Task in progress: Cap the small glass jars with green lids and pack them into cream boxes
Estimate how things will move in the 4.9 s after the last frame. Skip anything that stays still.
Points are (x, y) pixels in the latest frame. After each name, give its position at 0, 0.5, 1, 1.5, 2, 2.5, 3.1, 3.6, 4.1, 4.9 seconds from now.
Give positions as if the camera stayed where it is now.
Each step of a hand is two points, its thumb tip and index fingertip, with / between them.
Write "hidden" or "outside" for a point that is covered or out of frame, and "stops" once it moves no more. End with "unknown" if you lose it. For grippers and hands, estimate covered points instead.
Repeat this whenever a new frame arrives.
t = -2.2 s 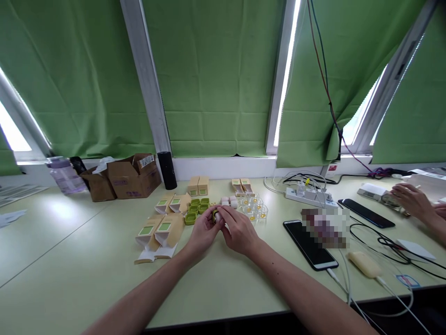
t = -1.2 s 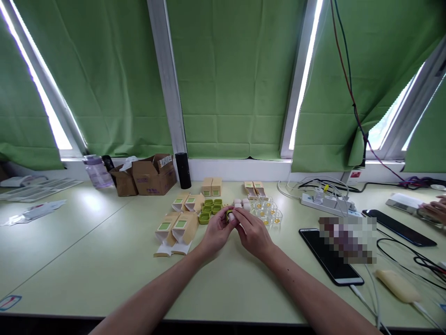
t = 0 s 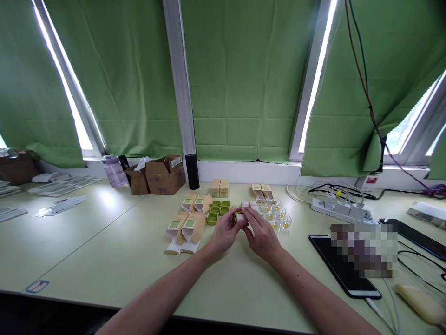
green square lid: (237, 215) (238, 215) (238, 215) (241, 217) (245, 213) (245, 218) (242, 217) (229, 204) stops
white inner cap: (240, 218) (242, 218) (242, 218) (242, 216) (249, 208) (248, 212) hidden hidden hidden hidden
small clear glass jar: hidden hidden hidden hidden hidden hidden hidden (270, 222) (268, 220) (254, 213)
left hand: (245, 220)/(243, 209) (239, 220)/(243, 207) (239, 219)/(244, 209) (238, 216)/(244, 208) (232, 216)/(234, 203) (237, 223)/(246, 209) (241, 223)/(242, 209) (232, 210)/(231, 205) (229, 207)/(230, 212) (231, 207)/(232, 211)
right hand: (245, 225)/(241, 209) (248, 224)/(241, 212) (247, 224)/(242, 213) (248, 224)/(246, 211) (250, 216)/(252, 206) (252, 212)/(247, 213) (253, 214)/(248, 217) (275, 218)/(271, 217) (273, 219)/(270, 220) (260, 209)/(259, 207)

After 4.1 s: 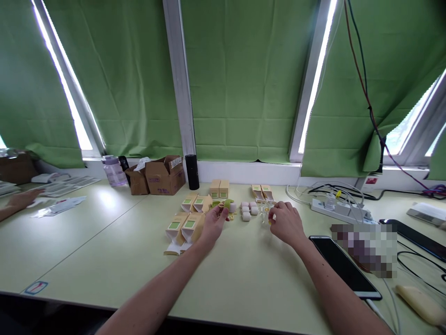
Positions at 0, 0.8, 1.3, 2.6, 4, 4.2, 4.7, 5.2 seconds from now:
green square lid: (227, 205) (229, 206) (231, 207) (237, 213) (240, 216) (240, 216) (241, 216) (245, 216)
small clear glass jar: (268, 221) (254, 214) (254, 213) (245, 218) stops
left hand: (229, 207)/(230, 213) (231, 208)/(232, 212) (232, 209)/(231, 219) (238, 215)/(239, 215) (241, 220)/(241, 218) (241, 220)/(241, 217) (238, 218)/(237, 210) (240, 226)/(240, 212)
right hand: (273, 220)/(270, 220) (260, 210)/(259, 208) (260, 210)/(257, 205) (244, 222)/(249, 210) (244, 222)/(249, 211) (244, 222)/(248, 211) (247, 219)/(249, 210) (251, 214)/(248, 210)

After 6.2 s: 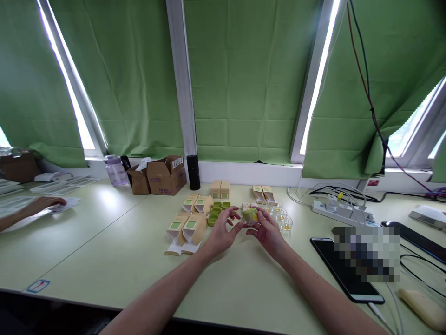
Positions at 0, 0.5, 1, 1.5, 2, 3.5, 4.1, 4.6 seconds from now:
green square lid: (249, 215) (244, 219) (241, 222) (243, 228) (244, 231) (245, 235) stops
small clear glass jar: (251, 221) (246, 223) (242, 229) (243, 236) (243, 238) (246, 243) stops
cream box with green label: (259, 193) (259, 193) (259, 193) (259, 193) (255, 189) (238, 189) (254, 216) (247, 216)
left hand: (242, 223)/(238, 210) (247, 230)/(240, 210) (241, 230)/(242, 217) (244, 238)/(245, 227) (245, 243)/(246, 229) (238, 196)/(240, 197) (240, 219)/(244, 209) (239, 221)/(240, 219)
right hand: (258, 212)/(254, 209) (246, 225)/(254, 208) (258, 214)/(259, 209) (264, 206)/(258, 202) (253, 199)/(253, 201) (247, 227)/(237, 212) (257, 221)/(256, 203) (259, 225)/(251, 215)

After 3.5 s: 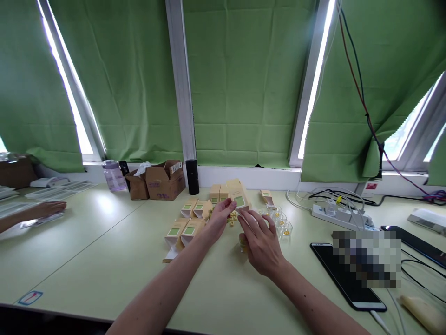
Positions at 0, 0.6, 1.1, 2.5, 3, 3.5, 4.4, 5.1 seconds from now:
cream box with green label: (237, 196) (254, 224) (246, 225) (246, 212) (247, 215) (244, 214) (245, 214) (249, 214)
left hand: (237, 202)/(239, 202) (239, 225)/(244, 214) (238, 227)/(240, 225) (240, 214)/(235, 205) (243, 226)/(244, 212) (241, 220)/(241, 210) (243, 223)/(243, 213) (244, 224)/(246, 208)
right hand: (247, 233)/(236, 218) (257, 227)/(256, 209) (259, 232)/(250, 221) (259, 222)/(250, 213) (259, 222)/(251, 211) (255, 223)/(251, 211) (254, 223)/(252, 213) (257, 220)/(255, 210)

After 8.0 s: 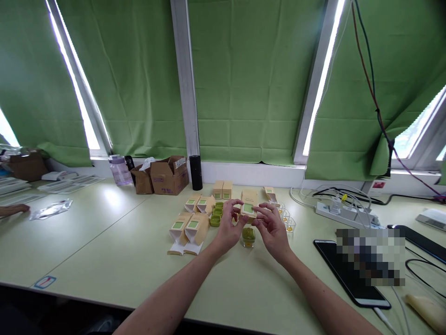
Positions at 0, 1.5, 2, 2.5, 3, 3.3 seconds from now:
green square lid: (248, 234) (248, 234) (248, 234) (258, 226) stops
small clear glass jar: (248, 244) (248, 244) (248, 243) (258, 234) stops
cream box with green label: (249, 206) (239, 198) (234, 200) (242, 220) (244, 225) (244, 226)
left hand: (247, 214)/(242, 205) (241, 211)/(231, 196) (234, 205)/(227, 196) (237, 224)/(238, 211) (237, 224)/(238, 208) (240, 219)/(243, 220)
right hand: (256, 220)/(254, 210) (253, 230)/(245, 213) (252, 237)/(246, 226) (263, 229)/(260, 223) stops

